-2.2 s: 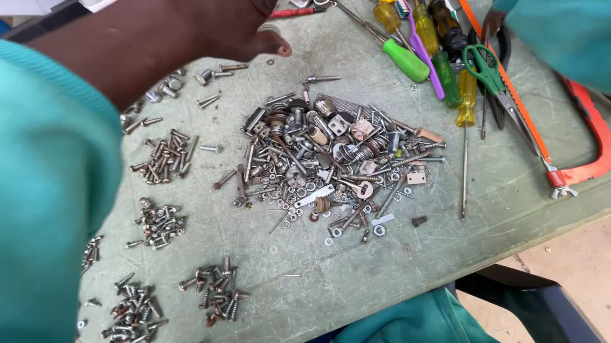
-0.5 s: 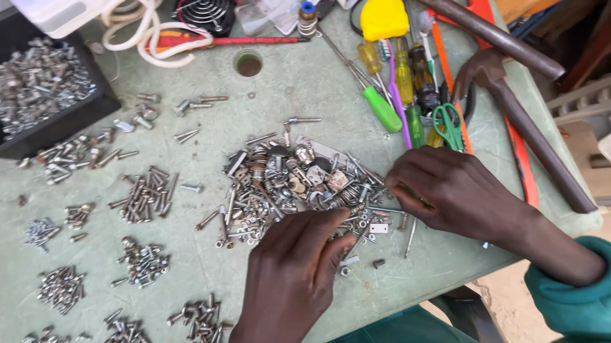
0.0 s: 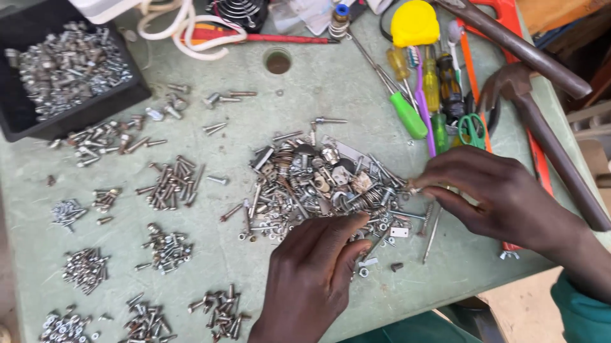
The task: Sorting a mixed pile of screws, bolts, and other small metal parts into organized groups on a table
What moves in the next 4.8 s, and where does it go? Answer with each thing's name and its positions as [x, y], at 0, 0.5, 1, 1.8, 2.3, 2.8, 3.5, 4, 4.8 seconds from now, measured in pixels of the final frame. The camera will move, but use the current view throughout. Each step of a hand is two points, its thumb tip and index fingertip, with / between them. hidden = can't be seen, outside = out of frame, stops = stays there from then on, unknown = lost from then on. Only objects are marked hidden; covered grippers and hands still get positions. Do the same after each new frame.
left hand: [368, 241]/[365, 216] [260, 242]/[254, 226] [85, 209]/[72, 176] [366, 255]/[370, 230] [96, 196]/[1, 157] [354, 294]/[354, 270] [323, 237]/[352, 213] [363, 257]/[378, 233] [373, 234]/[371, 220]
right hand: [422, 199]/[413, 188] [403, 195]/[391, 183] [429, 149]/[425, 147] [395, 234]/[390, 229] [437, 156]/[423, 158] [444, 140]/[442, 140] [431, 226]/[413, 217] [468, 205]/[471, 191] [413, 154]/[401, 132]

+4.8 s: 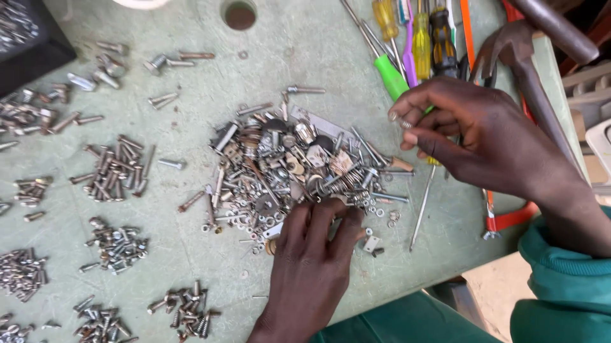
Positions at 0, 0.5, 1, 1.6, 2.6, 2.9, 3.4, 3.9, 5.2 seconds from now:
long silver bolt with nut: [305, 90] [305, 90] [305, 90] [323, 63] [326, 56] stops
long silver wood screw: [405, 123] [418, 93] [373, 76] [349, 41] [331, 39] stops
left hand: [361, 227]/[359, 213] [342, 237]/[353, 220] [341, 247]/[352, 226] [340, 244]/[347, 228] [340, 228]/[350, 220] [330, 228]/[357, 211] [326, 207]/[313, 192] [292, 233]/[322, 204] [305, 240]/[310, 221]
right hand: [406, 139]/[394, 114] [371, 121]/[391, 115] [338, 88]/[347, 80] [332, 57]/[327, 52] [393, 145]/[380, 130] [394, 147]/[376, 123] [372, 179]/[363, 182] [357, 145]/[335, 127] [210, 86]/[219, 72]

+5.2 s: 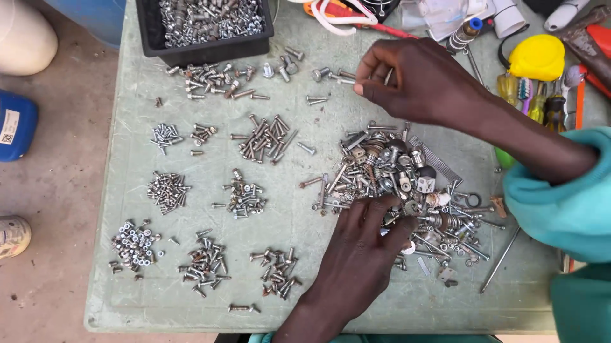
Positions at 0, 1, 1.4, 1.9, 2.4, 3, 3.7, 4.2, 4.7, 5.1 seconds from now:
thick rusty lag screw: hidden hidden hidden hidden hidden [435, 222] [437, 229] [469, 89] [459, 101] [459, 101]
left hand: [398, 238]/[413, 221] [402, 228]/[394, 210] [392, 208]/[385, 202] [371, 210]/[385, 197] [383, 226]/[390, 207] [422, 219]/[430, 214] [446, 239]/[442, 218] [368, 235]/[367, 215] [381, 207]/[368, 194] [377, 213]/[371, 196]
right hand: [361, 94]/[369, 86] [444, 141]/[436, 121] [456, 194]/[451, 183] [467, 194]/[464, 184] [461, 196]/[461, 185] [446, 236]/[443, 213] [461, 237]/[459, 215] [472, 93]/[477, 91] [421, 207]/[405, 180] [439, 233]/[425, 223]

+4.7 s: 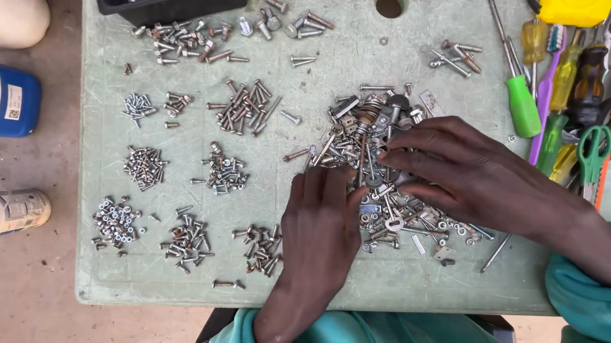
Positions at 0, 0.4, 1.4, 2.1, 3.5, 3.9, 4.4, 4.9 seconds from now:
long rusty wood screw: hidden hidden [424, 163] hidden [467, 48] stops
bluish silver bolt: hidden hidden hidden [306, 179] hidden [304, 39] [313, 40] [321, 41]
left hand: [363, 188]/[349, 174] [360, 194]/[354, 176] [335, 191]/[336, 184] [302, 188]/[303, 178] [259, 138]/[286, 130] [297, 58]/[292, 32] [288, 47]/[289, 14] [267, 55]/[300, 59]
right hand: [407, 189]/[390, 158] [424, 218]/[409, 206] [426, 183]/[411, 157] [394, 189]/[372, 185] [486, 59]/[478, 53] [481, 73]/[479, 52] [487, 68]/[478, 51] [485, 66]/[475, 49]

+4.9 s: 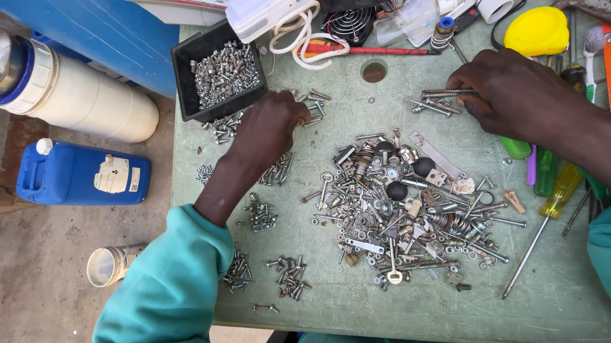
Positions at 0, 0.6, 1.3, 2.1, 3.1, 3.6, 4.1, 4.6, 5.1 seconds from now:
bluish silver bolt: [319, 109] [311, 93] stops
short silver bolt: hidden hidden hidden hidden hidden hidden hidden [369, 153] [388, 124]
left hand: [283, 125]/[307, 124] [282, 130]/[306, 113] [325, 125]/[331, 108] [337, 187]/[337, 187] [350, 193]/[344, 188] [352, 204]/[358, 210] [374, 201]/[358, 184] [375, 191]/[358, 170] [352, 181]/[348, 141]
right hand: [465, 101]/[455, 89] [466, 103]/[455, 89] [466, 105]/[457, 80] [384, 183]/[374, 173] [454, 102]/[451, 90] [401, 187]/[392, 196] [381, 171]/[364, 151] [377, 158]/[361, 158] [393, 135]/[374, 124]

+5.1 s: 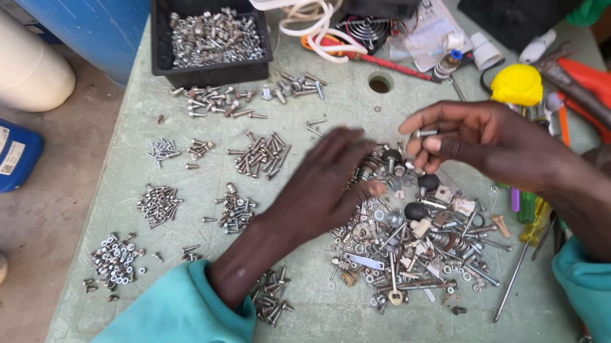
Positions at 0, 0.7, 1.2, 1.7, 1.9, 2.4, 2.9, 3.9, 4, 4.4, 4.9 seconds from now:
short silver bolt: [426, 133] [345, 122] [345, 122] [345, 122] [345, 122] [345, 122] [345, 122] hidden hidden hidden hidden
left hand: [379, 187]/[374, 145] [405, 261]/[396, 205] [410, 257]/[400, 212] [407, 254]/[395, 213] [407, 259]/[395, 211] [407, 259]/[392, 215] [411, 263]/[397, 216] [413, 263]/[405, 218] [412, 264]/[407, 217] [334, 166]/[346, 144] [325, 155]/[338, 139]
right hand: [426, 146]/[399, 134] [369, 118]/[352, 106] [374, 153]/[369, 144] [345, 128]/[343, 117] [341, 151]/[333, 137] [349, 110]/[344, 97] [360, 121]/[354, 117] [367, 134]/[351, 133] [366, 135]/[363, 135] [455, 117]/[454, 116] [400, 164]/[389, 152]

